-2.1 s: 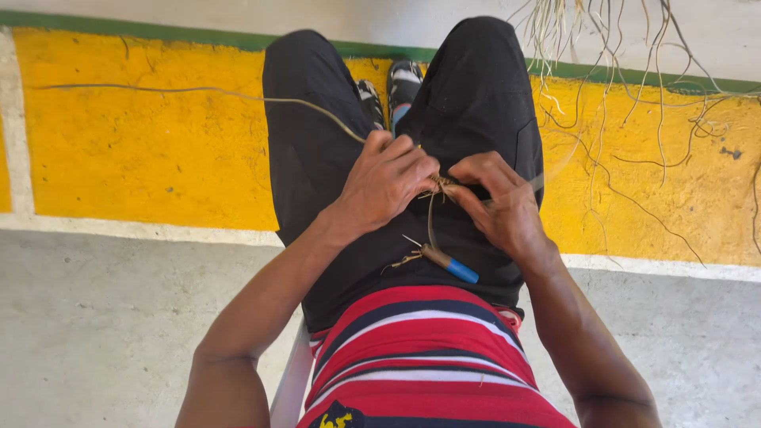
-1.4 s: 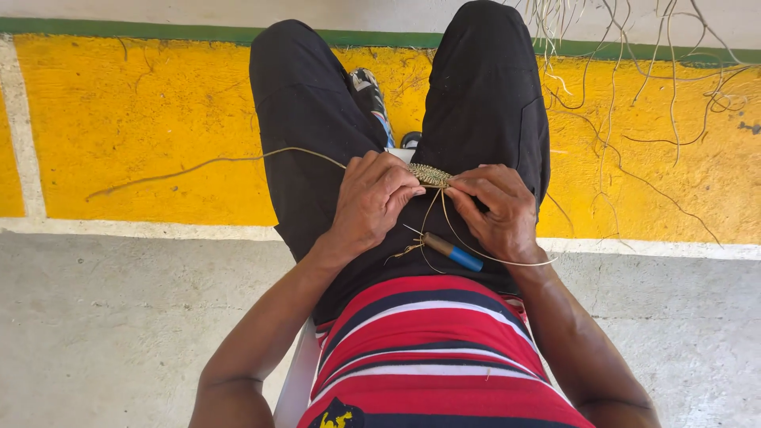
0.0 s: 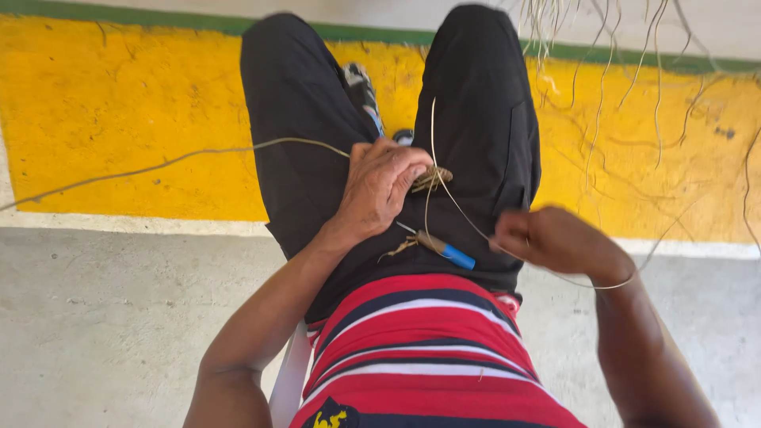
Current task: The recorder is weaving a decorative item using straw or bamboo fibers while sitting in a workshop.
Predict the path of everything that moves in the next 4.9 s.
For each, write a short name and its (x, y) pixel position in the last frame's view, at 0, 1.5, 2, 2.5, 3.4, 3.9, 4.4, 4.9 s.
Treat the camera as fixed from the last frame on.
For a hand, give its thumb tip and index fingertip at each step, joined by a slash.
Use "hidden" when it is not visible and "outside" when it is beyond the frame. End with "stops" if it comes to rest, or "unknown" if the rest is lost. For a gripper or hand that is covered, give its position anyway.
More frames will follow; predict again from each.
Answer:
small round woven straw piece with trailing fibers: (430, 177) (429, 186) (430, 187) (430, 187) (425, 183) (425, 181) (423, 150) (433, 169)
awl with blue and brown handle: (445, 250) (445, 250) (445, 250) (445, 250) (445, 250) (445, 250) (426, 247) (473, 206)
left hand: (423, 171)/(430, 163) (424, 180)/(430, 173) (426, 181)/(429, 176) (431, 185)/(431, 172) (436, 188)/(437, 165) (437, 190)/(439, 166) (427, 151)/(419, 141) (437, 171)/(434, 155)
right hand: (499, 243)/(503, 244) (514, 31)/(505, 43) unknown

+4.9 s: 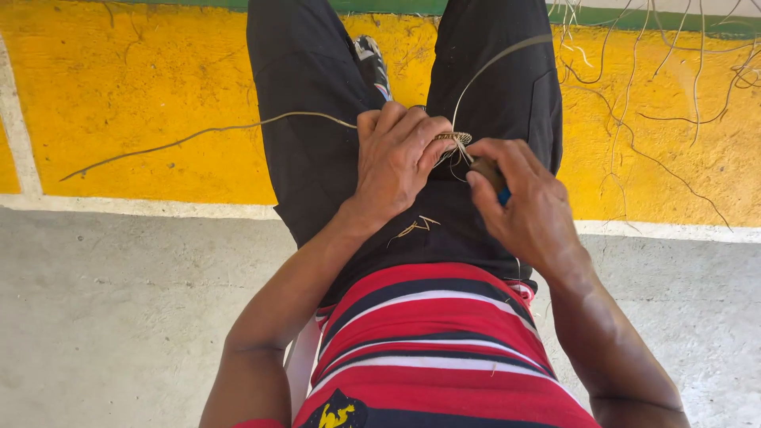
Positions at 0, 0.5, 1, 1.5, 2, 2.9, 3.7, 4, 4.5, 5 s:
awl with blue and brown handle: (491, 181) (478, 183) (481, 182) (492, 180) (479, 177) (484, 187) (478, 176) (486, 185) (486, 185) (470, 178)
left hand: (453, 143)/(449, 125) (454, 157)/(457, 138) (454, 154)/(460, 137) (431, 156)/(415, 136) (446, 150)/(451, 136) (449, 154)/(450, 145) (449, 162)/(452, 145) (450, 156)/(453, 140) (449, 157)/(456, 138) (433, 161)/(446, 141)
right hand: (472, 177)/(476, 150) (466, 184)/(469, 164) (468, 180)/(470, 158) (475, 178)/(479, 146) (473, 179)/(470, 156) (468, 183)/(469, 157) (464, 180)/(465, 150) (468, 184)/(467, 151) (468, 187)/(464, 151) (456, 182)/(454, 151)

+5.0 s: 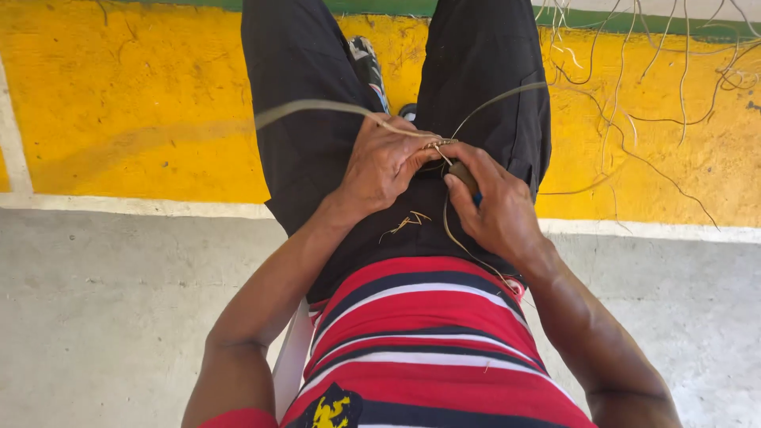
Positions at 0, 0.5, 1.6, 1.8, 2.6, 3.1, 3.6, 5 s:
awl with blue and brown handle: (465, 181) (479, 191) (467, 176) (474, 182) (475, 191) (482, 189) (477, 187) (438, 235)
left hand: (430, 165)/(442, 146) (442, 161)/(444, 147) (439, 163)/(440, 142) (437, 157)/(440, 144) (441, 167)/(442, 149) (441, 159)/(441, 143) (440, 164)/(444, 145) (415, 140)/(413, 122)
right hand: (451, 185)/(449, 155) (460, 188)/(459, 155) (452, 179)/(452, 151) (455, 182)/(452, 148) (454, 190)/(449, 156) (457, 185)/(452, 152) (453, 187)/(448, 154) (452, 154)/(458, 140)

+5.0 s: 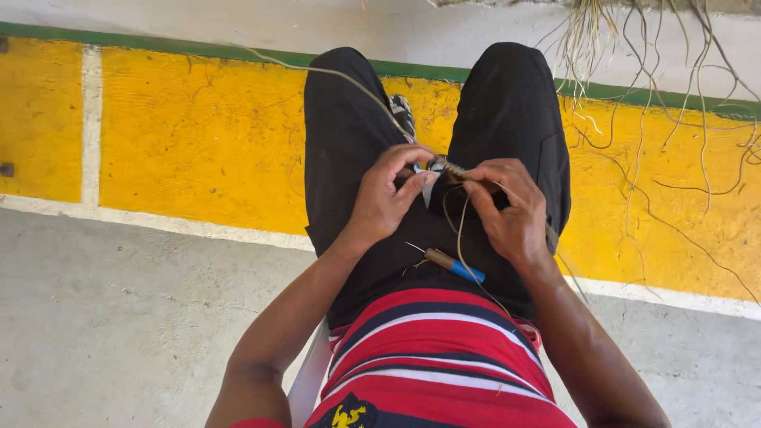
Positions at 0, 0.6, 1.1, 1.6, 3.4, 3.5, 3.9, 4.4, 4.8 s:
small round woven straw piece with trailing fibers: (451, 170) (455, 172) (443, 175) (429, 183) (440, 196) (442, 194) (443, 194) (439, 190) (444, 195)
left hand: (430, 174)/(428, 158) (427, 167)/(432, 162) (423, 159)/(426, 152) (408, 169)/(405, 171) (442, 193)/(447, 183) (444, 194)/(447, 183) (445, 196)/(448, 177) (448, 197)/(449, 176) (440, 200)/(454, 177)
right hand: (463, 188)/(468, 175) (445, 197)/(448, 194) (445, 194)/(453, 190) (450, 203)/(454, 192) unknown

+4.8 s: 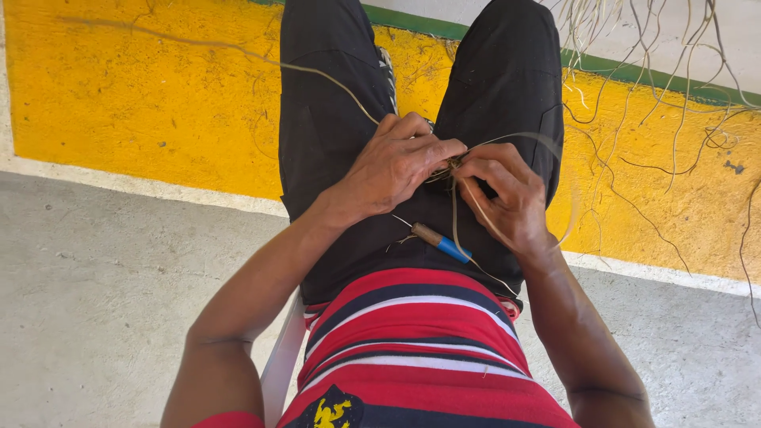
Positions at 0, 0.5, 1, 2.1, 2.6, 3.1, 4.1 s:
small round woven straw piece with trailing fibers: (449, 165) (444, 176) (442, 172) (445, 169) (445, 178) (444, 183) (433, 175)
left hand: (443, 170)/(464, 146) (442, 180)/(440, 164) (441, 178)/(442, 162) (444, 165)/(447, 159) (437, 169)/(445, 163) (447, 161)/(451, 160) (439, 153)/(447, 152)
right hand: (457, 178)/(461, 170) (456, 171)/(450, 161) (464, 154)/(457, 154) (468, 114)/(463, 116) unknown

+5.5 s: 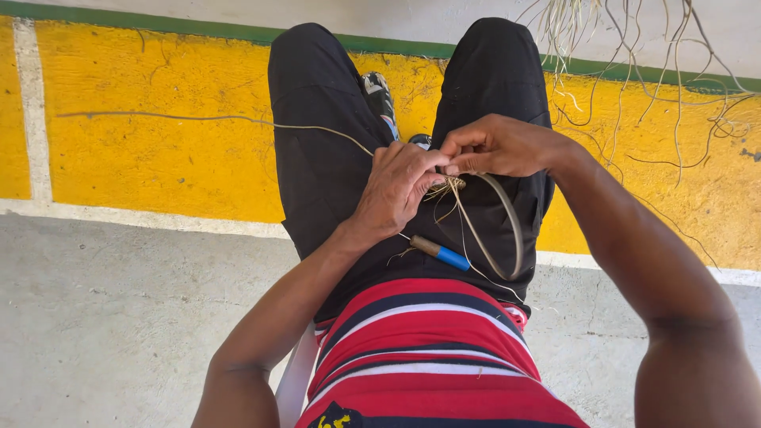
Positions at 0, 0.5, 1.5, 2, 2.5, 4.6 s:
small round woven straw piece with trailing fibers: (442, 183) (444, 179) (446, 185) (441, 182) (440, 182) (444, 199)
left hand: (442, 180)/(446, 162) (437, 174)/(441, 166) (436, 173)/(446, 166) (434, 168)/(447, 158) (432, 168)/(447, 159) (433, 184)/(441, 179)
right hand: (452, 168)/(442, 166) (448, 153)/(436, 148) unknown

